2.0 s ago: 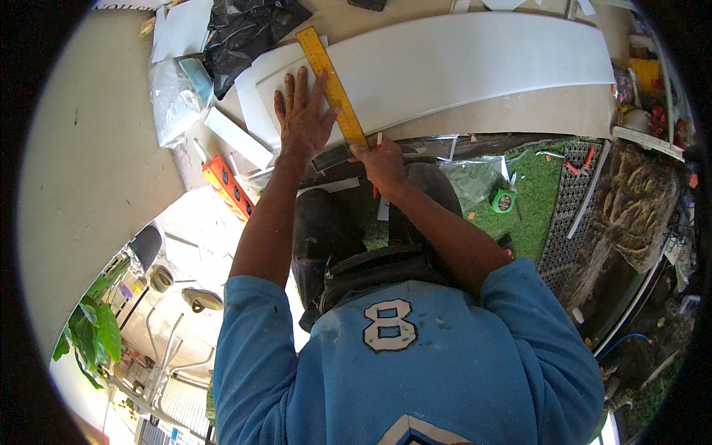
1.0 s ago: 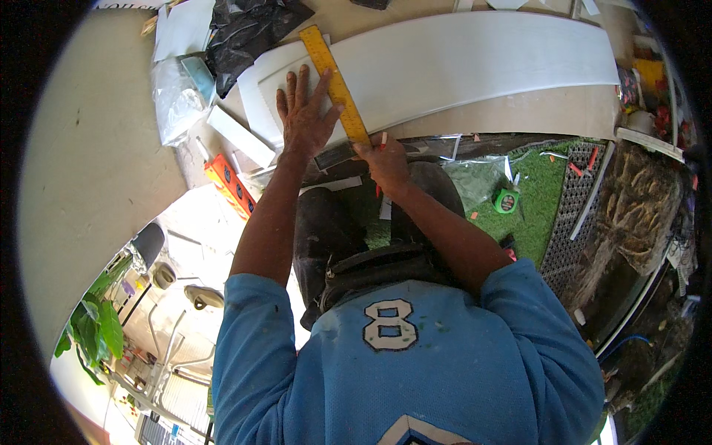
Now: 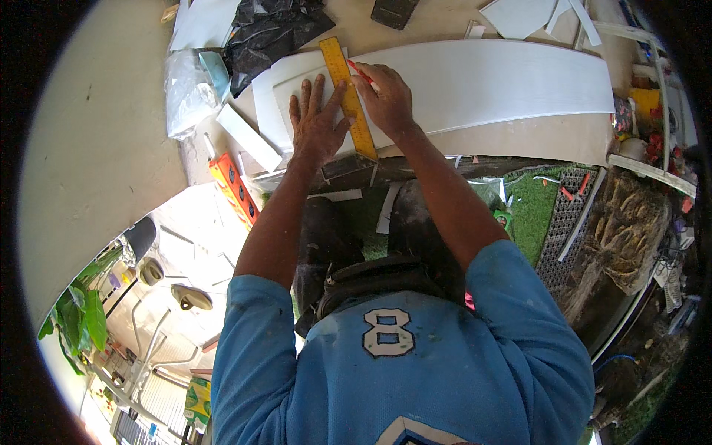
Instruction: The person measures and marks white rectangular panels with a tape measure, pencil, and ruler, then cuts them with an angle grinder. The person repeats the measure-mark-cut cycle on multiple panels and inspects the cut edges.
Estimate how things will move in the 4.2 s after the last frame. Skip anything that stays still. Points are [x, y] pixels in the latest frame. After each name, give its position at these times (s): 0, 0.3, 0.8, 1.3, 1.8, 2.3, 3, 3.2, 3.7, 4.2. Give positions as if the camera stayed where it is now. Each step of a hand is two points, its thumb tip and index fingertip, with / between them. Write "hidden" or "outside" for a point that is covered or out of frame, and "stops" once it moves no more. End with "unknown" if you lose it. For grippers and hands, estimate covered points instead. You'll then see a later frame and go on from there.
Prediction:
yellow try square ruler: [350, 100] [350, 101] [350, 102] [398, 90] [547, 187] [524, 193] [523, 185] [519, 190] stops
red pencil: [362, 75] [360, 78] [403, 174] hidden hidden hidden hidden hidden hidden hidden
orange caulking gun: [234, 189] [234, 189] [234, 189] [234, 189] [234, 189] [234, 189] [246, 180] [236, 187] [219, 189] [222, 197]
left hand: [351, 119]/[344, 84] [350, 118]/[344, 84] [352, 117]/[343, 83] [306, 114]/[285, 95] [297, 123]/[279, 121] [317, 131]/[290, 121] [254, 178]/[244, 181] [249, 180]/[240, 180] [233, 174]/[206, 181] [223, 71]/[212, 74]
right hand: [357, 78]/[359, 66] [358, 87]/[360, 75] [392, 167]/[395, 162] [411, 157]/[407, 155] [526, 204]/[521, 205] [499, 216]/[497, 221] [517, 179]/[518, 182] [518, 185]/[520, 182] [492, 173]/[499, 174] [452, 148]/[458, 153]

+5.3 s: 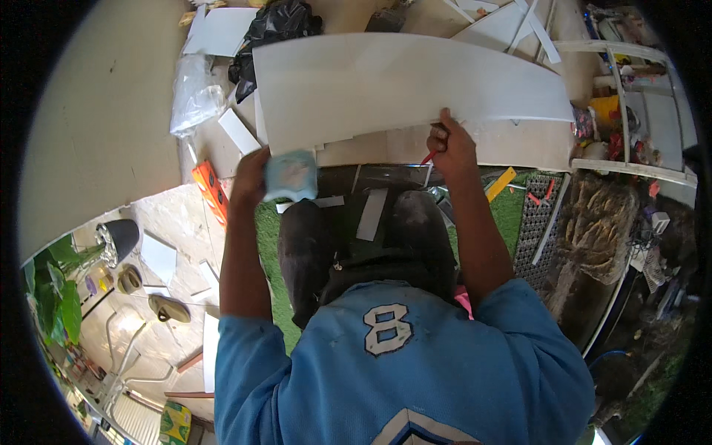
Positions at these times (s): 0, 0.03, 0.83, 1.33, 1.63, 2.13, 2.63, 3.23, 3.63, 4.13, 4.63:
red pencil: [428, 157] [429, 151] [434, 177] [431, 181] [453, 176] [471, 172] [499, 132] [504, 127] stops
long white panel: [417, 81] [416, 72] [418, 111] [435, 115] [450, 109] [456, 103] [454, 96] [460, 94] [448, 99] stops
light blue sponge block: [291, 176] [303, 167] hidden hidden hidden hidden hidden hidden hidden hidden hidden
cordless angle grinder: [389, 16] [389, 16] [389, 16] [389, 16] [389, 16] [389, 16] [389, 16] [398, 15] [496, 76] [467, 182] [461, 186]
left hand: [260, 147]/[274, 147] [282, 137]/[293, 140] [330, 152]/[318, 146] [262, 153]/[274, 154] [313, 138]/[305, 140] [346, 113]/[328, 122] [347, 109]/[330, 115] [349, 110]/[335, 119] [348, 108]/[336, 120] stops
right hand: [444, 108]/[444, 117] [446, 104]/[446, 113] [438, 137]/[438, 142] [422, 159]/[421, 160] [449, 153]/[452, 153] [471, 134]/[469, 141] [508, 118]/[522, 121] [392, 6]/[394, 7] [473, 105]/[479, 82] [461, 212]/[469, 190] [461, 215]/[467, 193]

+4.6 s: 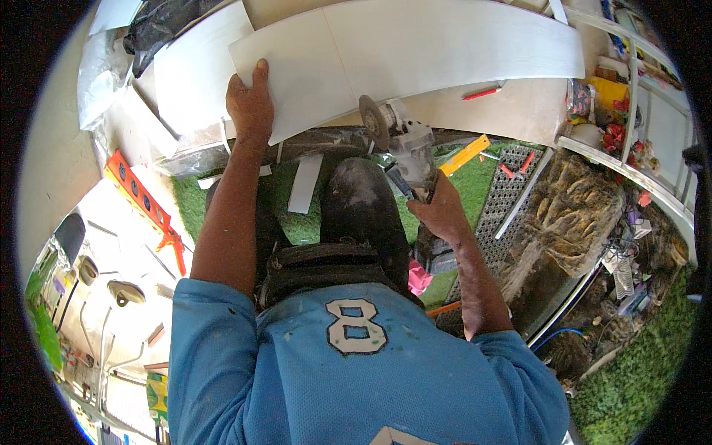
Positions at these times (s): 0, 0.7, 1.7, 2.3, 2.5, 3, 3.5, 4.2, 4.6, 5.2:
cordless angle grinder: [415, 167] [413, 166] [413, 165] [413, 163] [412, 160] [410, 154] [409, 148] [405, 136] [404, 130] [400, 117]
right hand: [411, 203]/[423, 173] [411, 201]/[423, 173] [411, 201]/[422, 174] [410, 199]/[423, 171] [410, 197]/[422, 169] [409, 192]/[420, 163] [407, 184]/[419, 158] [401, 173]/[414, 145] [399, 169]/[415, 141] [394, 153]/[414, 133]

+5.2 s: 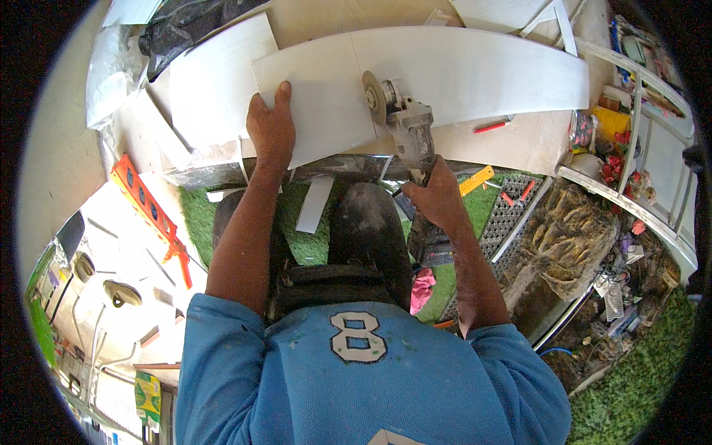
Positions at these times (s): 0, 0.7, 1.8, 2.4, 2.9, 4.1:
long white panel: [428, 73] [431, 73] [488, 73] stops
short white panel piece: hidden hidden [317, 100] [316, 102] [236, 155] [224, 330]
cordless angle grinder: [415, 149] [411, 132] [407, 107] [411, 84] outside [76, 288]
left hand: [287, 84]/[275, 100] [287, 85]/[277, 104] [288, 86]/[277, 103] [278, 89]/[277, 103] [197, 153]/[209, 151] [189, 311]/[182, 285]
right hand: [407, 184]/[426, 165] [394, 168]/[421, 150] [397, 146]/[416, 126] [395, 112]/[405, 102] outside [259, 327]/[220, 353]

